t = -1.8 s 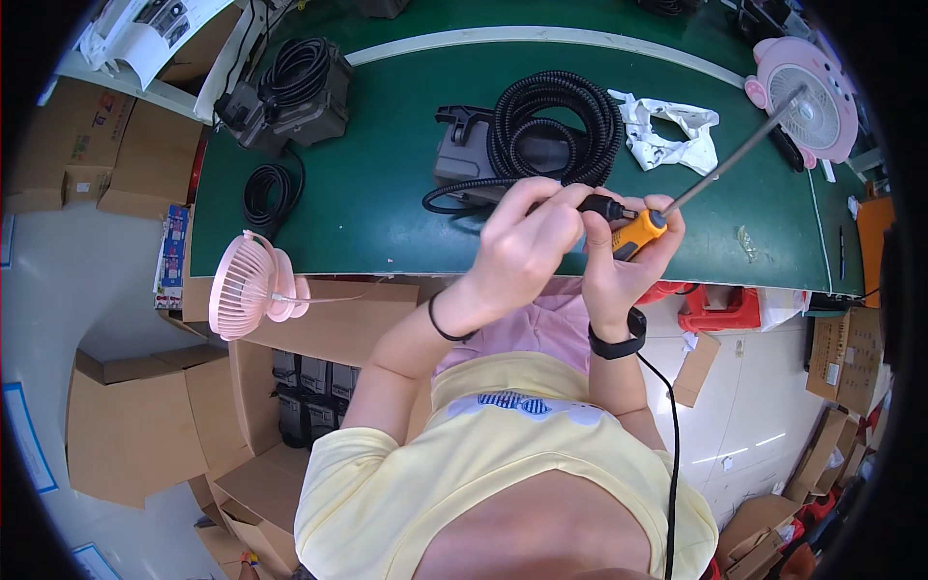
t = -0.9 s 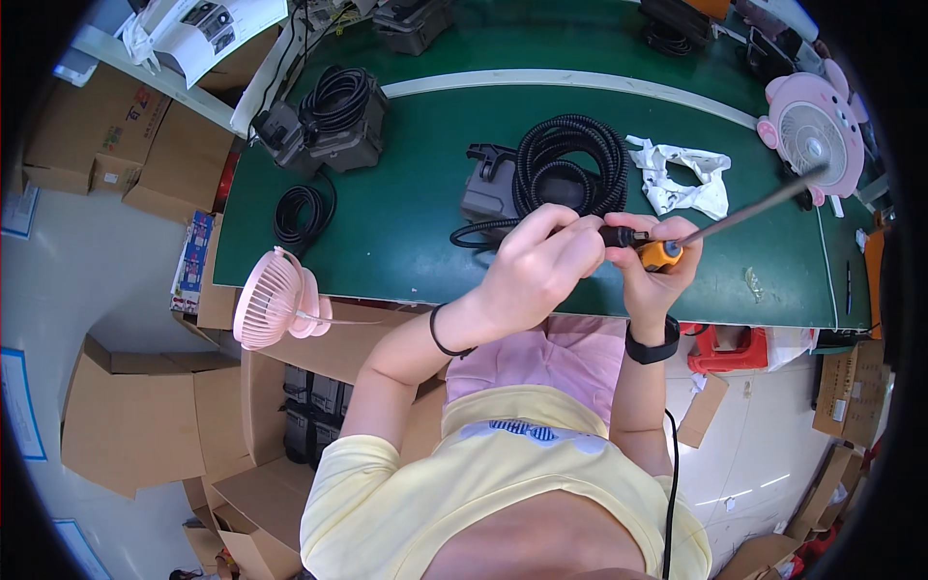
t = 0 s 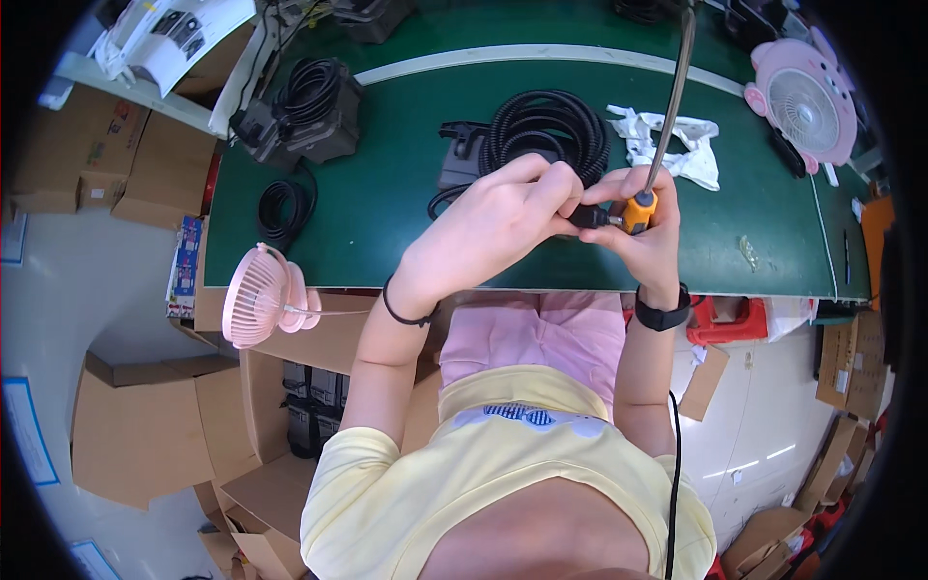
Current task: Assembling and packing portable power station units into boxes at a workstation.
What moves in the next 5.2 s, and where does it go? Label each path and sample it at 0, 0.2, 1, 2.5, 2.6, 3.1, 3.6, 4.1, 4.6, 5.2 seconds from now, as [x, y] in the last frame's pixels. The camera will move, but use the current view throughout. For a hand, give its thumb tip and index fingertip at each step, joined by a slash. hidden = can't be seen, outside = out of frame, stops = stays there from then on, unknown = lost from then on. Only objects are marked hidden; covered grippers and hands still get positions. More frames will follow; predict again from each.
orange-handled screwdriver: [648, 188] [643, 193] [664, 200] [640, 202] [638, 202] [638, 202] [626, 200] [626, 201] [662, 159] [680, 163]
gray plastic battery case: [478, 159] [478, 159] [478, 159] [357, 114] [358, 117] [387, 132] [432, 130] [479, 173] [555, 224] [577, 238]
coiled black cable with plug: [547, 142] [548, 139] [547, 143] [442, 129] [430, 138] [445, 185] [491, 210] hidden hidden hidden
left hand: [566, 229]/[558, 201] [558, 231]/[553, 193] [563, 222]/[540, 190] [370, 132]/[314, 127] [362, 144]/[312, 131] [367, 162]/[330, 141] [425, 159]/[380, 128] [551, 278]/[556, 269] [591, 314]/[617, 310] [621, 303]/[642, 305]
right hand: [575, 235]/[621, 186] [567, 236]/[610, 187] [606, 203]/[635, 198] [612, 204]/[618, 206] [610, 204]/[617, 206] [609, 204]/[615, 206] [590, 208]/[600, 208] [626, 209]/[601, 203] [605, 210]/[598, 203] [613, 209]/[610, 196]

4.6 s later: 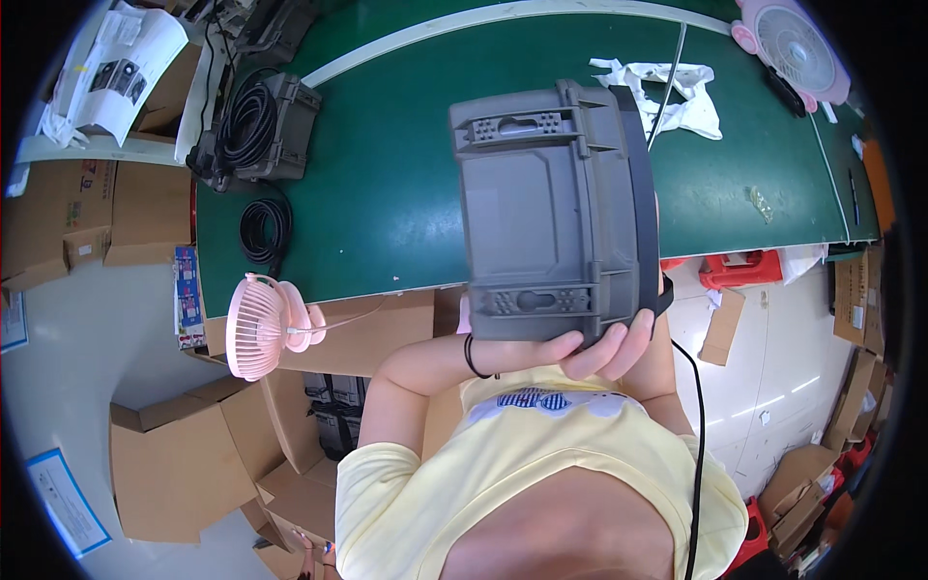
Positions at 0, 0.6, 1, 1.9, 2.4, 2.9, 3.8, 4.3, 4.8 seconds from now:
orange-handled screwdriver: [660, 113] [680, 116] [676, 117] [652, 159] [578, 98] [592, 131] [585, 142] [581, 158] [580, 176]
gray plastic battery case: [554, 215] [574, 222] [565, 216] [547, 171] [345, 116] [330, 111] stops
coiled black cable with plug: hidden hidden hidden hidden [517, 167] [436, 181] [310, 101] [415, 112] [415, 112]
gray plastic battery case: [278, 29] [278, 29] [278, 29] [278, 29] [278, 29] [278, 29] [278, 29] [278, 29] [253, 40]
left hand: [604, 297]/[633, 295] [634, 278]/[658, 281] [631, 283]/[652, 276] [627, 278]/[635, 277] [394, 137]/[373, 155] [350, 185]/[315, 146] [373, 110]/[338, 105] [229, 20]/[217, 23] [241, 77]/[223, 58]
right hand: [605, 177]/[595, 168] [613, 174]/[607, 159] [602, 165]/[598, 147] [595, 185]/[621, 185] [511, 135]/[541, 134] [551, 153]/[568, 154] [549, 167]/[564, 166] [546, 182]/[564, 185] [546, 190]/[561, 193]

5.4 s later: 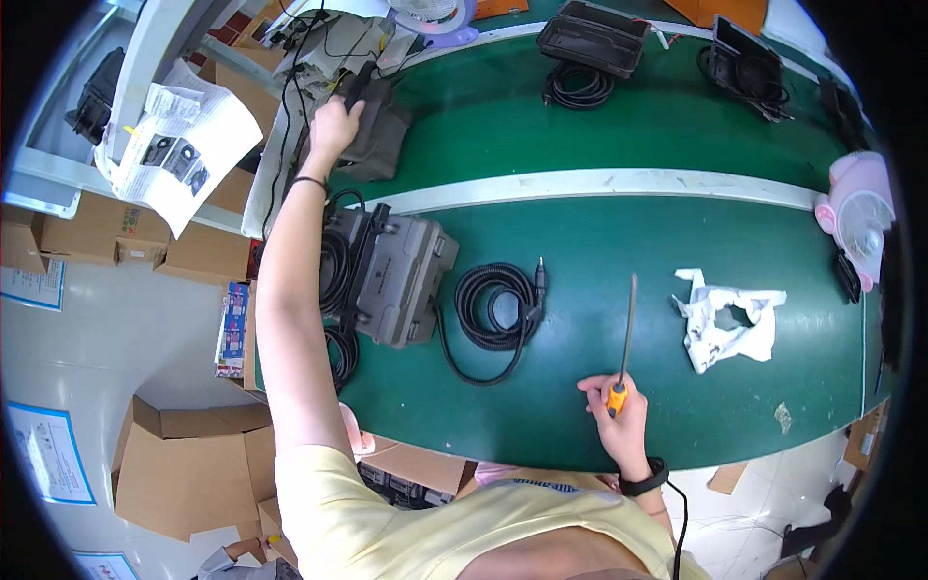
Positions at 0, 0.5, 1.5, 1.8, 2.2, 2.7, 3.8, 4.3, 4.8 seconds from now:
orange-handled screwdriver: [621, 380] [665, 378] [711, 437] [777, 416] [769, 392] [768, 388] [727, 365] stops
gray plastic battery case: [373, 133] [508, 124] [636, 417] [708, 339] [692, 355] [669, 373] [641, 346] [639, 357] [643, 359]
coiled black cable with plug: hidden hidden hidden [663, 393] [657, 395] [656, 403] [631, 473] [467, 391] [471, 405]
red wire with white connector: hidden hidden hidden [579, 359] [569, 371] [554, 381] hidden [542, 441] [543, 461]
gray plastic battery case: [592, 41] [592, 41] [592, 41] [592, 41] [450, 82] [491, 79] [695, 308] stops
left hand: [361, 107]/[347, 107] [439, 48]/[440, 39] outside/[681, 502] [422, 183]/[381, 121] [457, 104]/[373, 99] [504, 105]/[423, 85] [630, 472]/[649, 448] [495, 404]/[487, 386] [559, 478]/[567, 477]
right hand: [594, 387]/[604, 398] [621, 386]/[637, 395] [647, 428]/[683, 434] [727, 397]/[756, 379] [730, 389]/[749, 366] [720, 395]/[739, 368] [708, 369]/[701, 349] stops

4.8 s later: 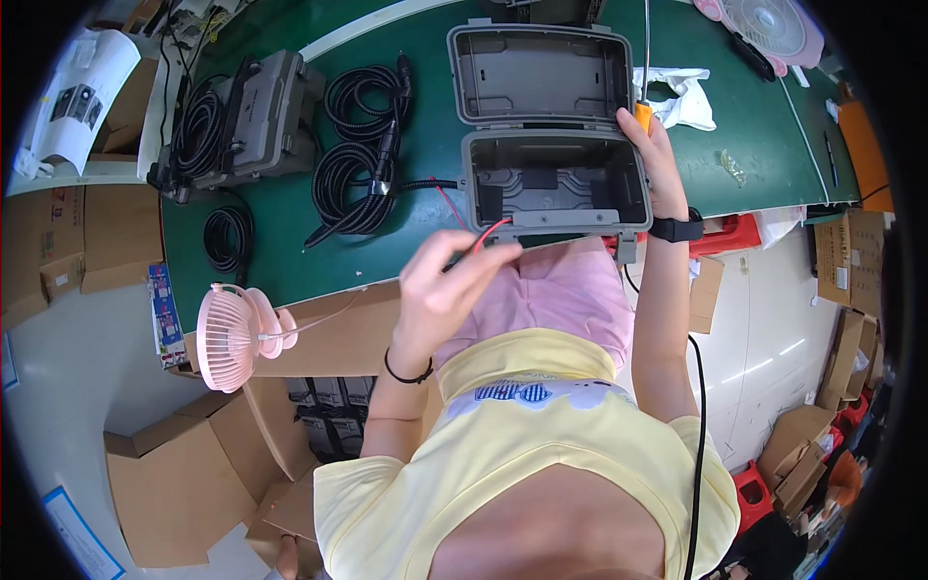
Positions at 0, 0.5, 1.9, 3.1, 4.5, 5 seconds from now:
orange-handled screwdriver: [644, 100] [663, 106] [652, 100] [651, 97] [636, 80] [675, 117]
gray plastic battery case: [548, 138] [554, 132] [546, 129] [522, 146] [494, 146] [497, 143]
red wire with white connector: [467, 246] [508, 159] [502, 169] [477, 203] hidden hidden
left hand: [493, 260]/[498, 245] [495, 187]/[516, 124] [525, 242]/[507, 196] [498, 239]/[473, 217] [480, 201]/[431, 159] [476, 191]/[433, 174]
right hand: [618, 110]/[609, 107] [622, 109]/[634, 117] [614, 112]/[616, 104] [582, 130]/[619, 108] [574, 93]/[605, 96] [599, 110]/[637, 118]

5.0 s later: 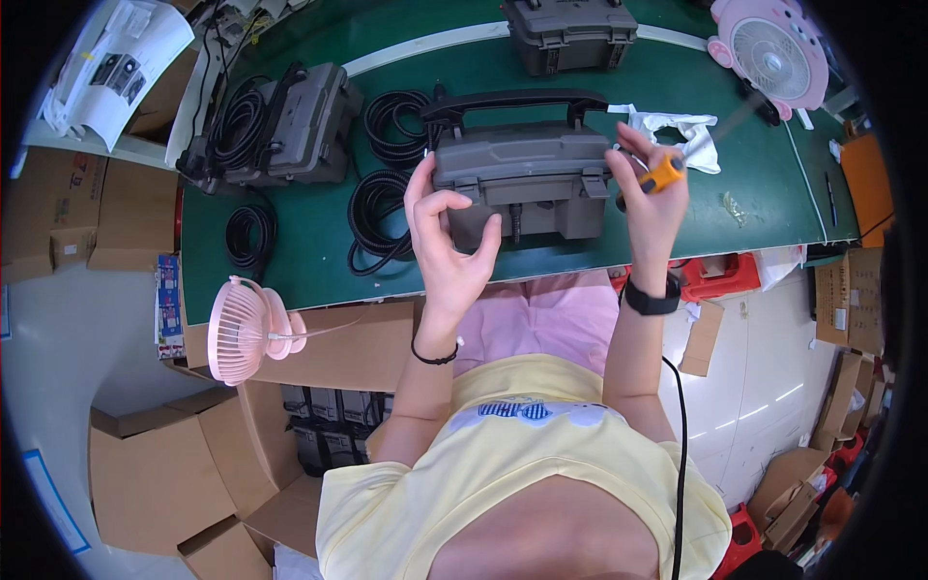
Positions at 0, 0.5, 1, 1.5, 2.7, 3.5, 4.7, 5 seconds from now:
orange-handled screwdriver: [682, 159] [678, 208] [655, 191] [562, 140] [540, 161] [646, 196] [571, 248] [571, 251]
gray plastic battery case: [521, 174] [522, 177] [509, 183] [504, 155] [505, 154] [518, 147] [516, 146] [510, 135]
left hand: [497, 217]/[461, 196] [498, 220]/[463, 199] [486, 228]/[454, 203] [470, 165]/[457, 117] [518, 154]/[501, 98] [525, 133]/[499, 97] [464, 123]/[478, 107] [460, 123]/[475, 106]
right hand: [614, 151]/[647, 159] [611, 191]/[636, 204] [586, 176]/[615, 193] [561, 150]/[568, 117] [559, 149]/[558, 116] [608, 197]/[617, 177] [585, 286]/[579, 242] [575, 275]/[569, 234]

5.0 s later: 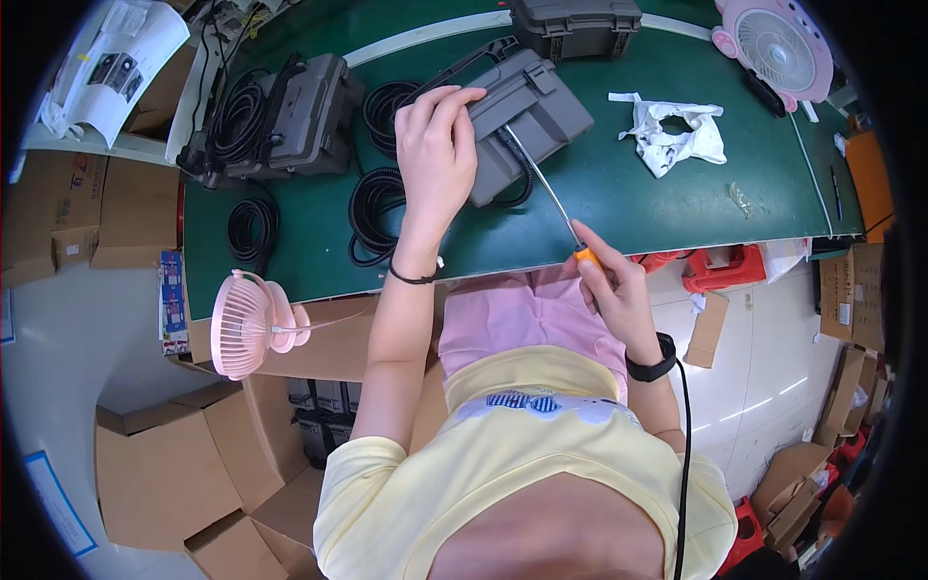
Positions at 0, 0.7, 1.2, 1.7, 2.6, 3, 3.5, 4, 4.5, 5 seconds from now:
orange-handled screwdriver: [577, 241] [563, 231] [562, 229] [562, 228] [585, 258] [693, 234] [686, 179] [671, 178] [676, 193] [677, 192]
gray plastic battery case: [515, 123] [515, 120] [514, 119] [515, 119] [526, 132] [541, 160] [566, 194] [563, 179] [569, 176] [567, 187]
left hand: [463, 111]/[478, 94] [459, 110]/[474, 96] [458, 112]/[471, 98] [457, 111]/[471, 96] [483, 129]/[492, 119] [524, 186]/[538, 178] [549, 244]/[552, 227] [551, 199]/[520, 128] [546, 174]/[519, 108] [446, 192]/[417, 160]
right hand: [581, 265]/[575, 224] [576, 267]/[570, 229] [575, 265]/[569, 232] [575, 266]/[568, 230] [579, 286]/[583, 242] [666, 254]/[672, 233] [647, 186]/[669, 168] [627, 189]/[651, 179] [627, 204]/[655, 193] [643, 197]/[657, 183]

